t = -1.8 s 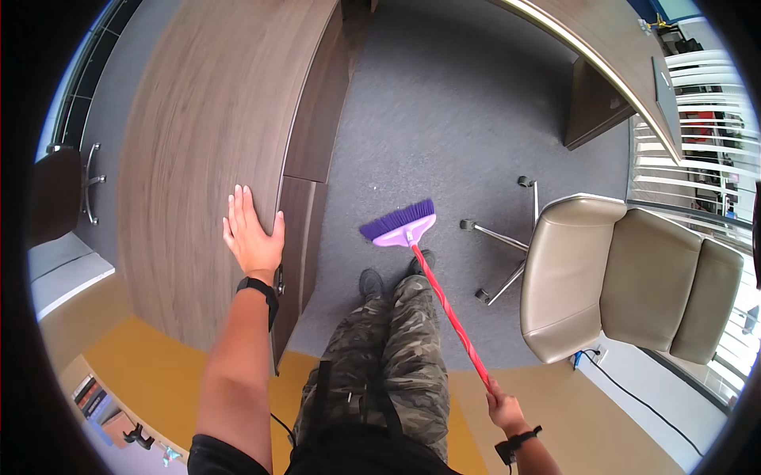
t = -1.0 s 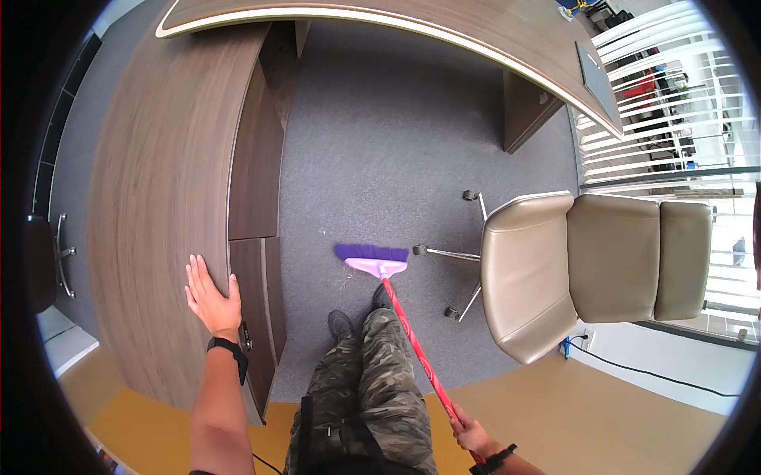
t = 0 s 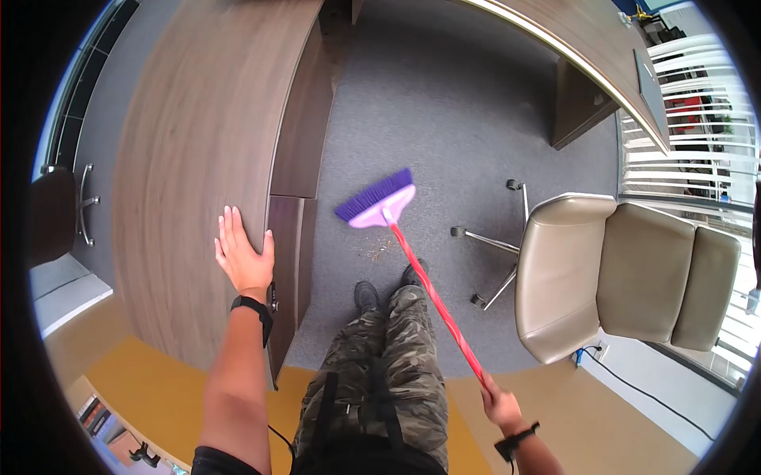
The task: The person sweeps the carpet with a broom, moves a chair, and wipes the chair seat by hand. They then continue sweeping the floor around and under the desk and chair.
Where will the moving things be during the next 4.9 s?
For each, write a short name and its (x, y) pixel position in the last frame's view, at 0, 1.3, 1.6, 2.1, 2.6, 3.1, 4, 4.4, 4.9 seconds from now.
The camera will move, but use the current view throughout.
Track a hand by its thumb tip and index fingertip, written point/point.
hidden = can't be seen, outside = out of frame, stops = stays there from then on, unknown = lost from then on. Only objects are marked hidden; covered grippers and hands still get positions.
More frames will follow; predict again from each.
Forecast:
purple broom with red handle: (428, 285) (435, 331) (433, 288) (425, 341) (440, 309) (465, 323) (468, 326) (482, 309) (426, 327)
right hand: (484, 392)/(485, 374) (463, 426)/(468, 410) (457, 385)/(463, 367) (462, 432)/(464, 416) (484, 366)/(477, 350) (535, 379)/(526, 363) (544, 350)/(527, 340) (565, 340)/(547, 328) (486, 347)/(471, 331)

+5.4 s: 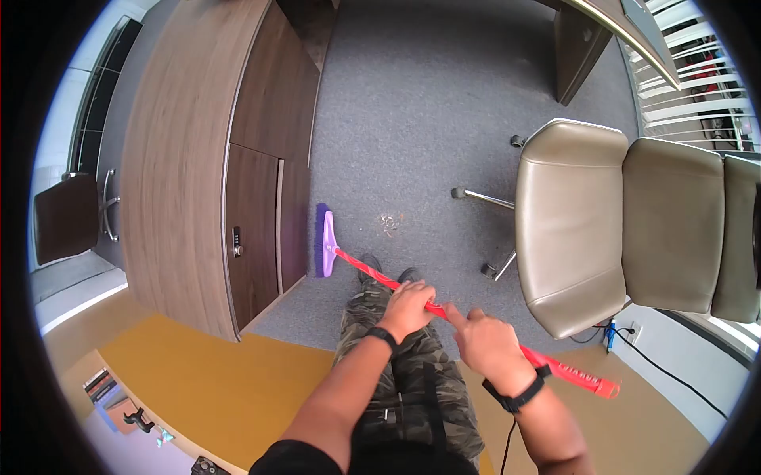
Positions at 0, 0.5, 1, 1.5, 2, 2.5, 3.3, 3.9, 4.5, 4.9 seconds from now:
purple broom with red handle: (390, 283) (382, 295) (404, 294) (419, 277) (431, 287) (427, 295) (486, 266) (514, 273) (511, 304) (527, 338)
left hand: (439, 310)/(429, 301) (429, 306)/(410, 315) (454, 314)/(439, 321) (464, 302)/(448, 308) (456, 307)/(439, 313) (443, 317)/(427, 322) (472, 297)/(459, 297) (477, 305)/(474, 302) (461, 334)/(460, 330) (477, 371)/(478, 368)
right hand: (462, 338)/(453, 309) (655, 378)/(615, 332) (671, 402)/(643, 411) (647, 444)/(624, 446) (630, 438)/(600, 437) (626, 441)/(599, 436) (616, 441)/(596, 438) (571, 450)/(574, 451) outside/(557, 471) outside

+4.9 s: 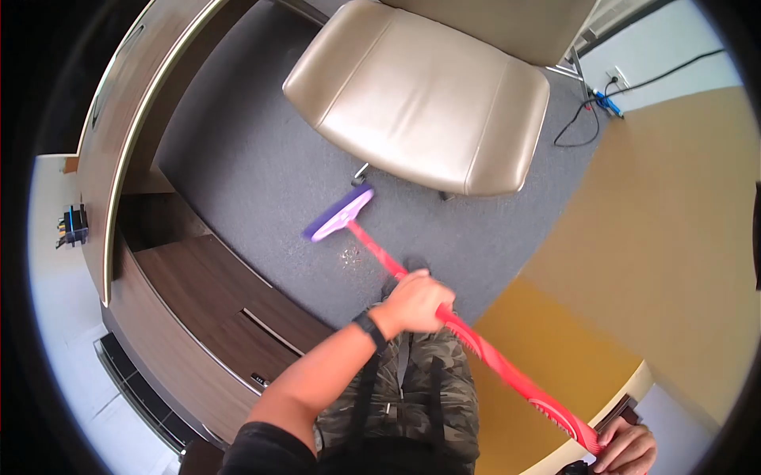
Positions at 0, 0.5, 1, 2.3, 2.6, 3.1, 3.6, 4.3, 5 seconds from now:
purple broom with red handle: (397, 271) (437, 319) (470, 354) (582, 399) (513, 387) (455, 445) (412, 435) (378, 450) outside
left hand: (441, 317)/(440, 313) (434, 351)/(430, 345) (439, 374)/(438, 366) (585, 381)/(570, 377) (523, 378)/(507, 374) (499, 437)/(475, 431) (453, 420)/(435, 415) (452, 442)/(433, 437) (441, 450)/(420, 443)

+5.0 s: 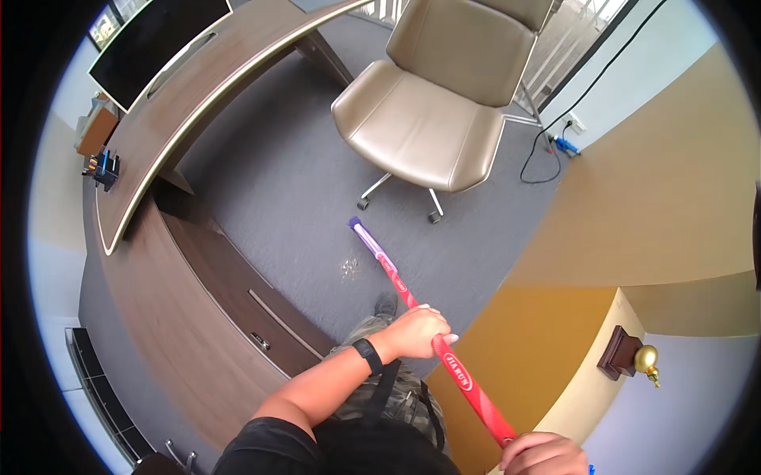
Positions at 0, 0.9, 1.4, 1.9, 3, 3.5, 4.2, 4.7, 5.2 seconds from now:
purple broom with red handle: (408, 298) (582, 357) (595, 312) (583, 248) (523, 219) (463, 294) (365, 396) (356, 356) (315, 428)
left hand: (455, 340)/(433, 341) (300, 325)/(293, 331) (344, 301)/(337, 306) (353, 258)/(348, 266) (390, 424)/(395, 426) (389, 451)/(395, 449) (383, 461)/(387, 460) outside outside/(409, 472)
right hand: outside (634, 355)/(626, 361) (636, 306)/(630, 315) (635, 217)/(631, 227) (517, 143)/(521, 153) (430, 247)/(447, 259) (334, 384)/(358, 374) (315, 355)/(336, 352) (282, 430)/(306, 415)

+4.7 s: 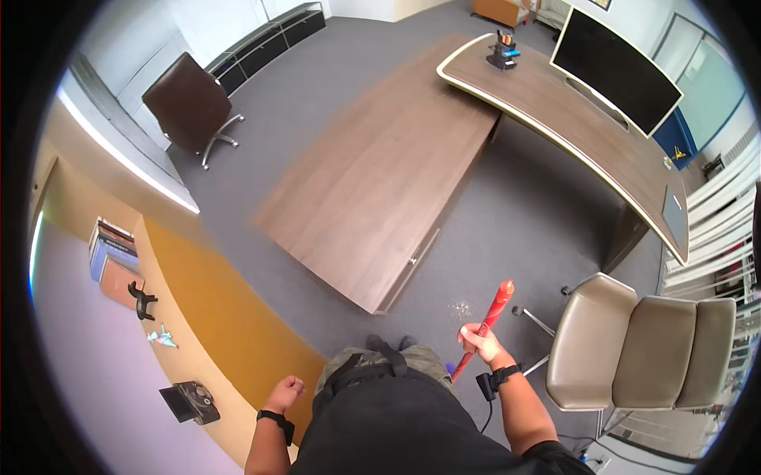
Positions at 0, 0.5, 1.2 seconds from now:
purple broom with red handle: (465, 360) (421, 346) (249, 313)
left hand: (301, 382)/(303, 387) (304, 388)/(307, 393) (247, 346)/(250, 350)
right hand: (462, 329)/(461, 343) (422, 323)/(424, 334) (244, 302)/(268, 313)

